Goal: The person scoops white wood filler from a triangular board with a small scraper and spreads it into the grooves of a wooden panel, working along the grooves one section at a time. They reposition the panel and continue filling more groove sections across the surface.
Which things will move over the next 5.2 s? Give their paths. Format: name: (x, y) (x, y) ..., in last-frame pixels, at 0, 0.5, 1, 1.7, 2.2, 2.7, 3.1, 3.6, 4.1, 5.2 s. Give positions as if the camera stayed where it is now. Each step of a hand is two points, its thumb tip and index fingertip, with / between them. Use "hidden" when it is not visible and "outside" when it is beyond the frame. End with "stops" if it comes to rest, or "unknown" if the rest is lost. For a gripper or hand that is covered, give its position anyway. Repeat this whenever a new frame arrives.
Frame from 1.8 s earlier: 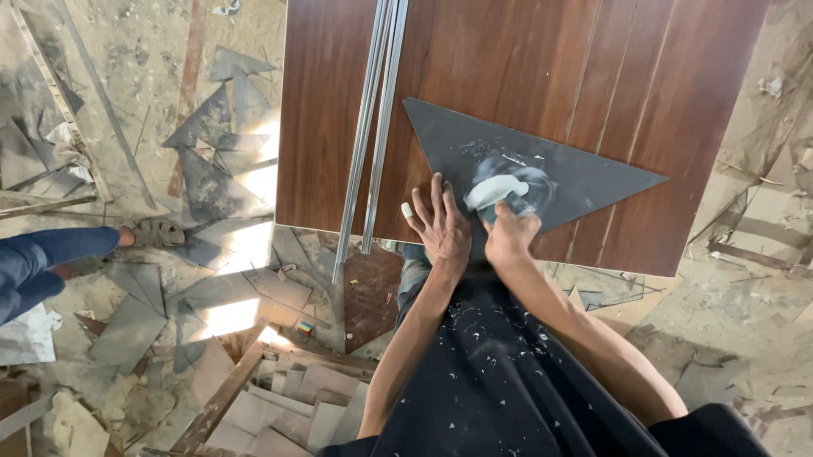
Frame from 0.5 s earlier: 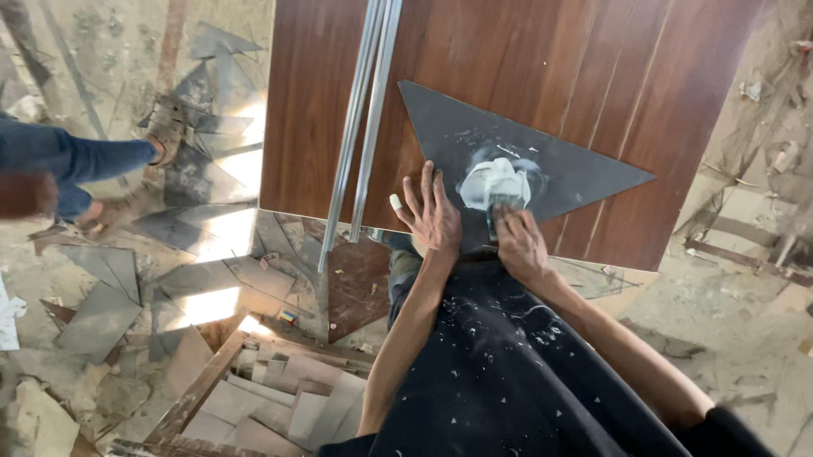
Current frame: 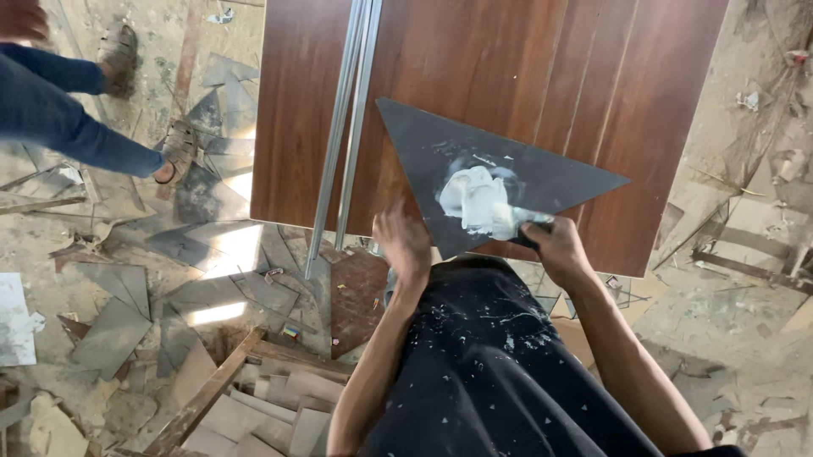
dark grey triangular board: (483, 180) (491, 174) (442, 41) (440, 61) stops
small flat scraper: (518, 222) (550, 204) (621, 154) (550, 199) (488, 220) (499, 171) (481, 266) (529, 238) (518, 178) (549, 195)
left hand: (413, 219)/(404, 203) (439, 234)/(448, 237) (462, 115)/(467, 118) (460, 339)/(458, 331) (603, 376)/(600, 372) (591, 332)/(589, 322) (594, 348)/(593, 338) (578, 336)/(578, 325) (576, 335)/(571, 325) (564, 333)/(562, 323)
right hand: (525, 237)/(517, 229) (572, 208)/(557, 194) (639, 159)/(621, 144) (560, 203)/(545, 195) (512, 224)/(491, 225) (492, 181)/(487, 180) (475, 260)/(478, 256) (539, 237)/(520, 244) (510, 187)/(510, 189) (543, 201)/(542, 200)

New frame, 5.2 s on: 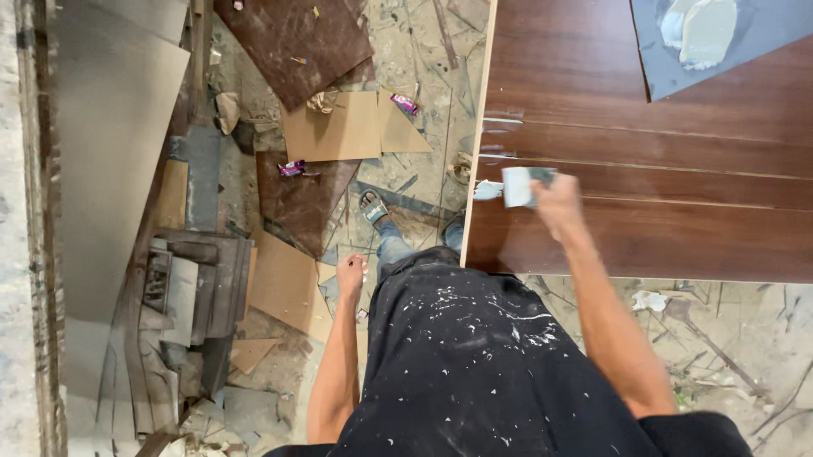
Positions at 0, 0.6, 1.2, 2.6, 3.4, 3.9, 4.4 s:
small flat scraper: (526, 187) (491, 218) (478, 207) (630, 166) (667, 156) (647, 180) (652, 143)
left hand: (361, 243)/(369, 241) (357, 245)/(365, 243) (353, 230)/(358, 229) (448, 199)/(435, 199) (444, 201)/(442, 215) (438, 209)/(439, 227) (438, 210)/(437, 225)
right hand: (521, 181)/(517, 182) (496, 228)/(488, 211) (493, 217)/(483, 202) (664, 191)/(653, 170) (673, 165)/(663, 149) (664, 186)/(654, 181) (647, 147)/(638, 136)

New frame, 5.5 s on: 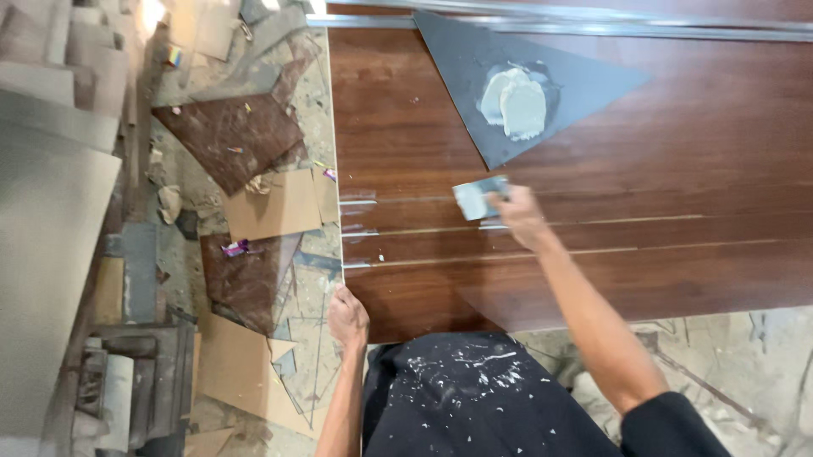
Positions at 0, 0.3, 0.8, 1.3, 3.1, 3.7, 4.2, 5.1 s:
small flat scraper: (481, 197) (546, 144) (507, 122) (505, 261) (652, 275) (620, 275) (572, 250) (600, 215)
left hand: (336, 285)/(343, 290) (422, 226)/(414, 210) (496, 172)/(472, 126) (342, 250)/(324, 239) (315, 270)/(320, 282) (310, 282)/(309, 292) (310, 279)/(313, 289) (313, 275)/(317, 286)
right hand: (488, 191)/(484, 192) (538, 138)/(536, 128) (524, 139)/(498, 126) (523, 269)/(504, 250) (656, 275)/(651, 263) (628, 289)/(615, 276) (589, 244)/(588, 240) (607, 207)/(607, 210)

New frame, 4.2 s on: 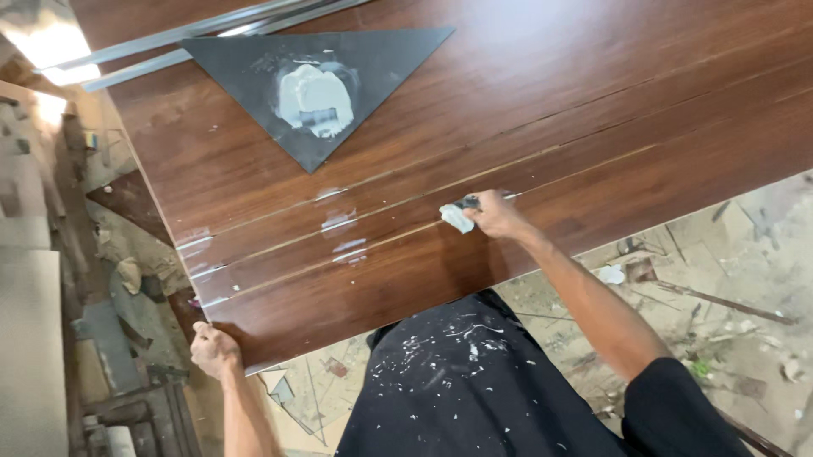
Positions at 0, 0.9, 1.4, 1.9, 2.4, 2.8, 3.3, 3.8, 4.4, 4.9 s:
small flat scraper: (461, 213) (470, 171) (475, 151) (526, 114) (328, 100) (323, 113) (545, 187) (583, 114) (571, 107) (595, 152)
left hand: (195, 322)/(213, 328) (195, 317)/(215, 325) (194, 319)/(215, 327) (196, 313)/(211, 318) (304, 155)/(260, 127) (321, 163)/(286, 135) (320, 163)/(289, 139) (398, 256)/(385, 252) (405, 254)/(387, 250) (406, 257)/(389, 253)
right hand: (474, 202)/(476, 198) (472, 160)/(475, 163) (484, 161)/(468, 148) (512, 109)/(508, 112) (329, 88)/(320, 82) (341, 119)/(333, 118) (554, 192)/(550, 172) (588, 123)/(579, 107) (577, 100)/(579, 105) (598, 166)/(586, 152)

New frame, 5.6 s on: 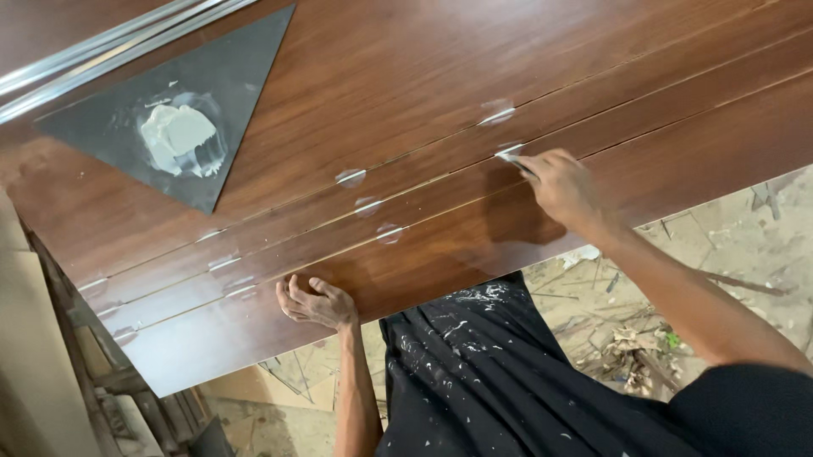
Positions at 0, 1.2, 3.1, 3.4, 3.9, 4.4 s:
dark grey triangular board: (182, 114) (182, 114) outside outside outside (548, 2)
small flat scraper: (517, 163) (507, 186) hidden (732, 102) (702, 127) (680, 22)
left hand: (311, 279)/(294, 277) (316, 263)/(299, 259) (467, 55)/(459, 37) outside (487, 61)/(468, 50) (561, 93)/(548, 79)
right hand: (523, 176)/(518, 162) (505, 174)/(515, 164) unknown

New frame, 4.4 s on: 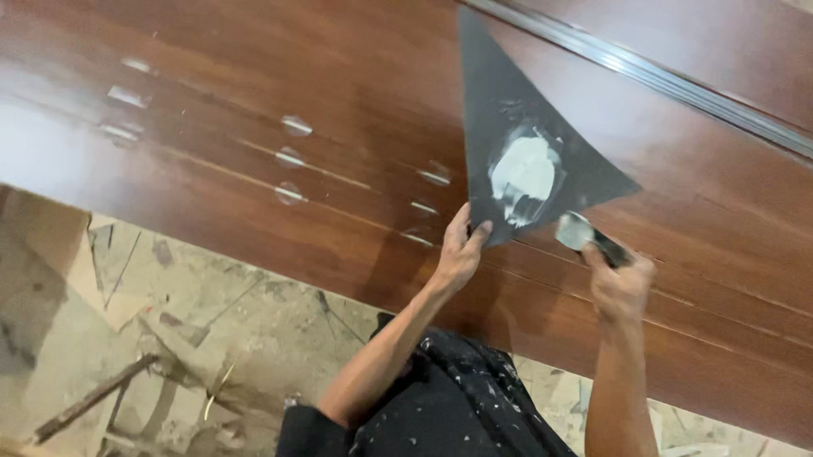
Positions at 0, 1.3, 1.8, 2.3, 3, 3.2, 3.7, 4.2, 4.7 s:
dark grey triangular board: (527, 155) (454, 73) stops
small flat scraper: (591, 240) (575, 241) (616, 240) (562, 269) (518, 245) (552, 275) (531, 312) (507, 272) (635, 328)
left hand: (489, 220)/(491, 203) (359, 176)/(348, 159) (338, 238)/(326, 230) (335, 238)/(323, 230) (335, 236)/(323, 228) (334, 236)/(322, 228) (334, 235)/(320, 226) (332, 233)/(319, 225) (327, 233)/(314, 227)
right hand: (588, 250)/(592, 248) (578, 252)/(574, 235) (612, 235)/(608, 228) (567, 276)/(565, 260) (536, 246)/(535, 247) (555, 285)/(548, 272) (552, 321)/(546, 306) (515, 279)/(509, 265) (641, 335)/(643, 320)

